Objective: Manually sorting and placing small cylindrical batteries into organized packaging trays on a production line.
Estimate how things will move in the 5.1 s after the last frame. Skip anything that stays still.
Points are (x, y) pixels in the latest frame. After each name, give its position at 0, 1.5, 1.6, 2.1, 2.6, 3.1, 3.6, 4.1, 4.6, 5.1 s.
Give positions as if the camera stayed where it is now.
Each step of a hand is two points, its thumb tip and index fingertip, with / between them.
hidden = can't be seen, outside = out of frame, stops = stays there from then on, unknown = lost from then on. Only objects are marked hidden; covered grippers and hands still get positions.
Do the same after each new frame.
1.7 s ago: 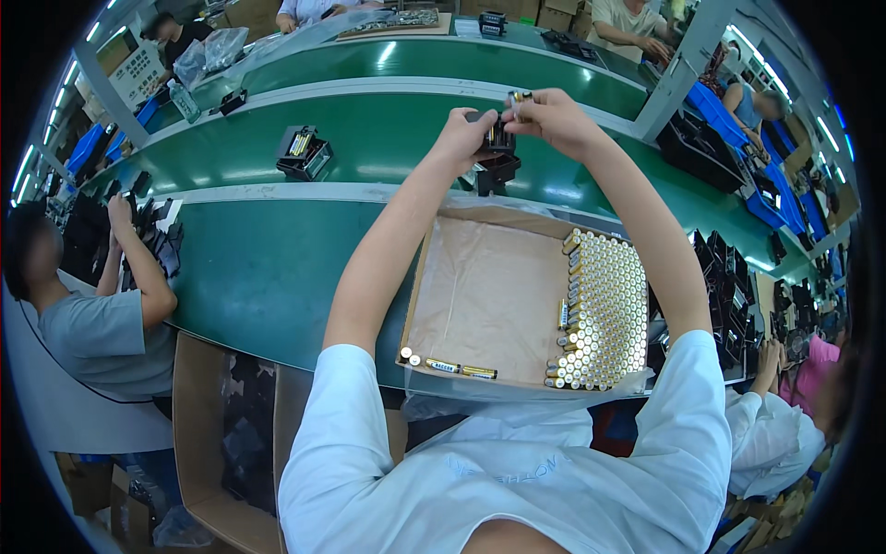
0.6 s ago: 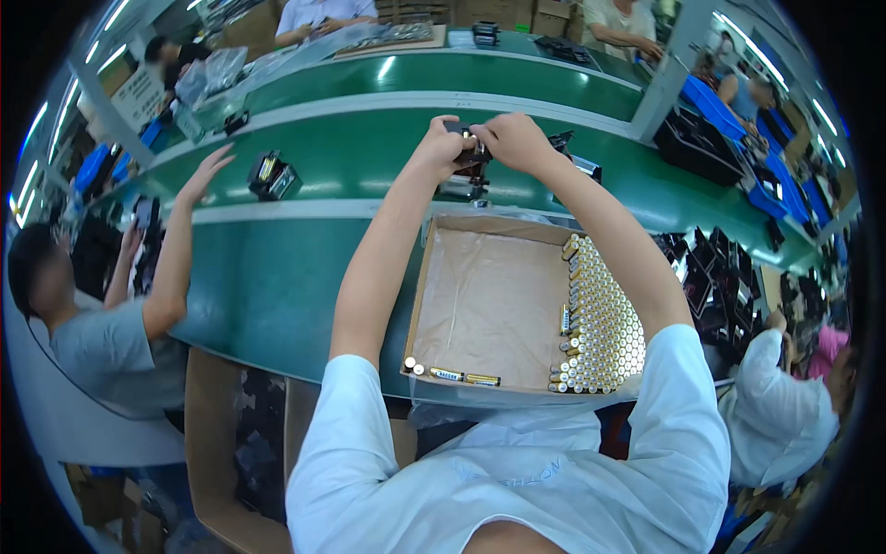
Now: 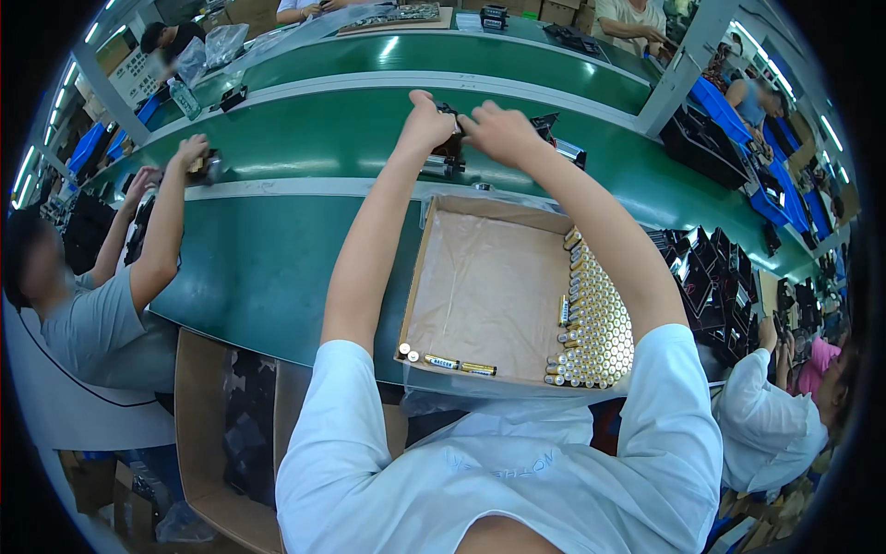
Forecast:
black plastic housing with battery holder: (446, 141) (272, 151) stops
black plastic housing with battery holder: (561, 147) (502, 164) (503, 161) (513, 145) (493, 141) (485, 140) (485, 141) (480, 152) (454, 143) (450, 148)
gold AA battery: (442, 361) (473, 366) (472, 362) (519, 121) (495, 123) hidden hidden hidden hidden hidden
gold AA battery: (478, 368) (484, 357) (481, 355) (529, 129) (504, 123) hidden hidden hidden hidden hidden
gold AA battery: (413, 356) (413, 356) (413, 356) (413, 356) (413, 356) (416, 352) (487, 166) (490, 144) hidden hidden
gold AA battery: (404, 349) (404, 349) (404, 349) (404, 349) (404, 349) (404, 349) (404, 349) (404, 349) (404, 349) (456, 304)
left hand: (452, 124)/(432, 101) (510, 138)/(506, 127) (508, 133)/(505, 122) (513, 134)/(504, 102) (494, 111)/(478, 101) (505, 128)/(480, 97) (497, 122)/(483, 104) (485, 133)/(479, 115) (458, 122)/(443, 105) (448, 110)/(436, 99)
right hand: (478, 136)/(485, 130) (487, 360)/(494, 347) (485, 361)/(493, 347) (520, 125)/(526, 139) (508, 136)/(508, 123) (431, 350)/(433, 345) (497, 163)/(493, 159) (493, 149)/(503, 142) (458, 172)/(464, 164) (447, 305)/(450, 299)

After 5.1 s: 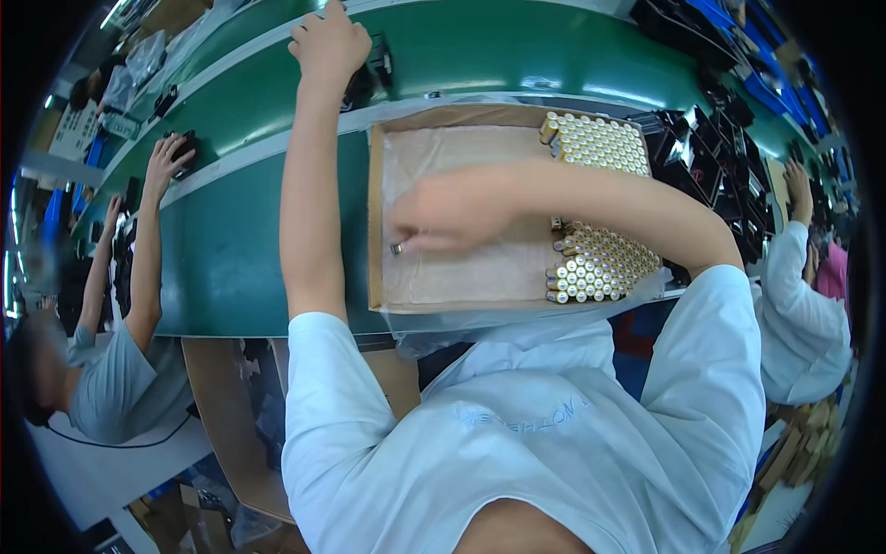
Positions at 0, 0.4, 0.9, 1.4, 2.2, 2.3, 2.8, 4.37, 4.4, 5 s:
black plastic housing with battery holder: (365, 69) (172, 166) stops
black plastic housing with battery holder: hidden hidden (722, 73) (722, 73) (722, 73) (722, 73) (722, 73) (722, 73) (722, 73) (592, 36)
gold AA battery: (397, 248) (684, 84) (654, 132) hidden hidden hidden hidden hidden hidden hidden
gold AA battery: (556, 224) (556, 224) (561, 167) hidden hidden hidden hidden hidden hidden hidden
gold AA battery: hidden hidden (553, 122) (553, 122) (547, 144) (550, 127) (592, 131) hidden hidden hidden
left hand: (363, 32)/(348, 26) (516, 164)/(501, 155) (540, 197)/(554, 155) (538, 136)/(548, 106) (530, 146)/(534, 137) (539, 140)/(539, 131) (577, 139)/(564, 131) (605, 106)/(604, 101) (602, 95)/(600, 90) (529, 43)/(526, 37)
right hand: (412, 239)/(414, 232) (596, 45)/(578, 56) (597, 104)/(572, 100) (616, 105)/(589, 93) (614, 111)/(588, 98) (615, 112)/(588, 99) (607, 111)/(576, 98) (613, 106)/(587, 100) (613, 107)/(587, 100) (600, 117)/(579, 110)

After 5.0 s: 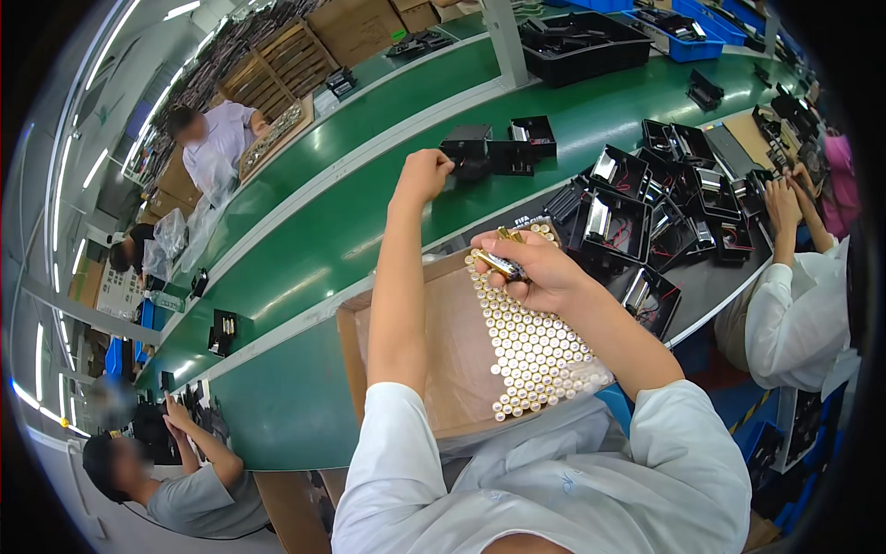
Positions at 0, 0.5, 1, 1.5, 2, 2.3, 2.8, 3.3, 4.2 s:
black plastic housing with battery holder: (467, 154) (397, 177) (376, 209) (340, 225) (320, 239) (319, 241) (302, 254) (282, 268) (268, 303)
handful of gold AA batteries: (501, 255) (485, 196) (401, 133) (392, 147) (378, 163) (391, 145) (363, 152) (359, 165) (357, 206)
left hand: (447, 172)/(444, 165) (402, 155)/(412, 161) (383, 139)/(404, 139) (376, 156)/(381, 153) (371, 167)/(369, 160) (377, 175)/(360, 167) (354, 173)/(351, 171) (342, 181)/(338, 186) (308, 223)/(287, 229)
right hand: (488, 243)/(475, 242) (457, 185)/(454, 186) (390, 146)/(403, 140) (376, 158)/(380, 150) (365, 172)/(363, 162) (373, 159)/(376, 154) (349, 162)/(357, 155) (344, 181)/(353, 175) (354, 212)/(371, 205)

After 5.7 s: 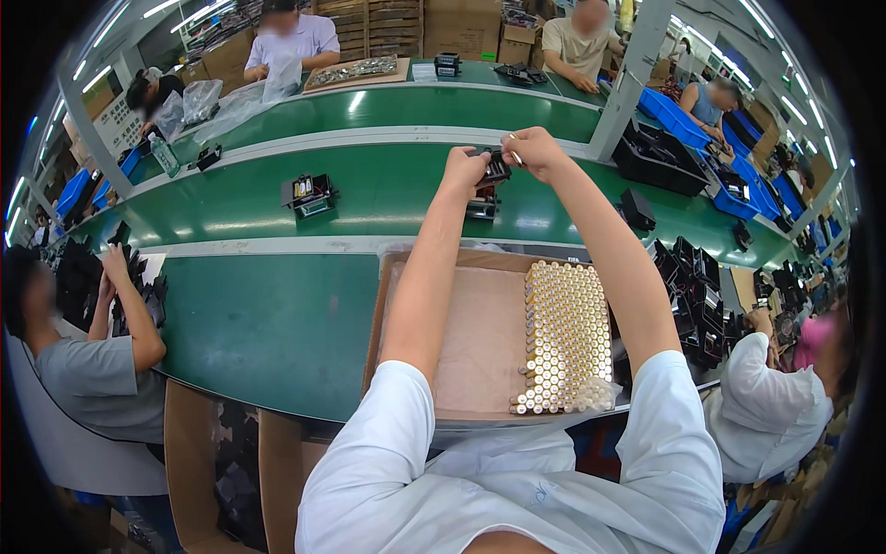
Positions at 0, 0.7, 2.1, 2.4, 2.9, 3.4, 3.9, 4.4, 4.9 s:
black plastic housing with battery holder: (487, 183) (470, 180) (266, 206) stops
black plastic housing with battery holder: (634, 211) (634, 211) (539, 212) (538, 201) (517, 186) (509, 209) (506, 206) (499, 203) (500, 192)
handful of gold AA batteries: (514, 150) (484, 151) hidden hidden hidden hidden hidden hidden hidden
handful of gold AA batteries: hidden hidden hidden hidden (525, 405) (525, 405) (534, 411) (532, 406) (516, 295)
left hand: (482, 147)/(480, 151) (476, 154)/(468, 147) (449, 160)/(441, 136) (507, 193)/(511, 180) (527, 167)/(521, 166) (523, 160)/(518, 167) (524, 159)/(519, 167) (515, 166)/(509, 174) (511, 163)/(510, 173)
right hand: (500, 136)/(504, 145) (491, 154)/(492, 148) (548, 228)/(527, 187) (535, 206)/(521, 169) (540, 175)/(540, 163) (543, 208)/(540, 203) (550, 398)/(533, 393) (550, 402)/(541, 401) (526, 294)/(519, 294)

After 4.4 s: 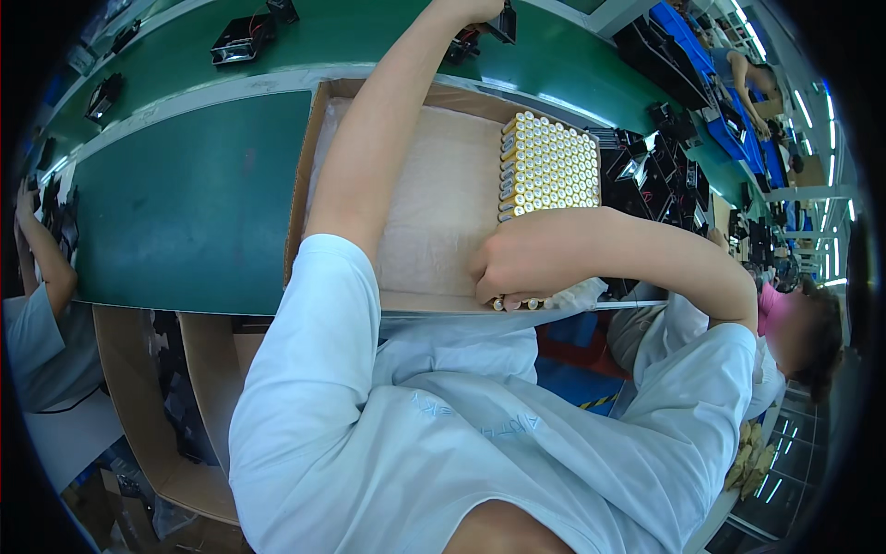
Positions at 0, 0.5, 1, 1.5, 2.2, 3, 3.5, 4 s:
black plastic housing with battery holder: (483, 32) (482, 22) (502, 15) (490, 10) (490, 11) (468, 9) (406, 24) (376, 5)
handful of gold AA batteries: (487, 288) (482, 152) (535, 20) (507, 4) (543, 49) outside hidden hidden
left hand: (502, 2)/(490, 11) outside/(490, 11) outside outside (478, 11)/outside outside outside (518, 34)/(526, 12)
right hand: (513, 293)/(501, 289) (500, 154)/(491, 153) outside/(533, 19) (520, 8)/outside (530, 32)/(508, 28) (487, 25)/(487, 10) (474, 246)/(489, 226) (454, 281)/(469, 270)

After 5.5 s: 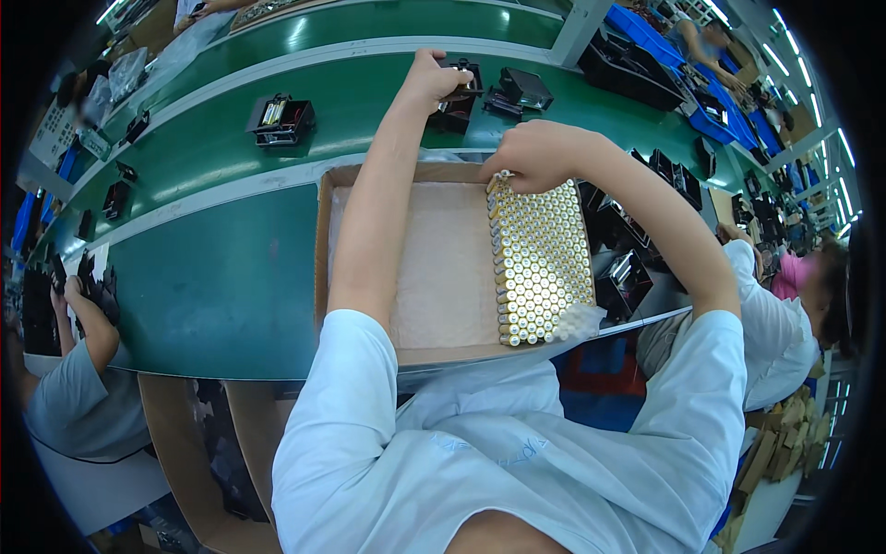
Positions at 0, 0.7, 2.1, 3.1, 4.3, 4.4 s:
black plastic housing with battery holder: (455, 96) (492, 98) (451, 102) stops
black plastic housing with battery holder: (519, 93) (519, 93) (575, 90) (566, 102) (638, 115) (639, 115)
gold AA battery: (498, 179) (475, 81) hidden hidden hidden hidden
handful of gold AA batteries: hidden hidden (586, 186) (603, 188) (578, 86) (576, 84)
left hand: (468, 76)/(443, 59) (470, 74)/(451, 54) (501, 69)/(489, 69) (528, 77)/(522, 78) (584, 81)/(573, 72) (589, 90)/(574, 72)
right hand: (510, 178)/(496, 177) (489, 76)/(495, 72) (541, 70)/(530, 79) (619, 183)/(611, 188) (597, 81)/(594, 78) (593, 78)/(591, 75)

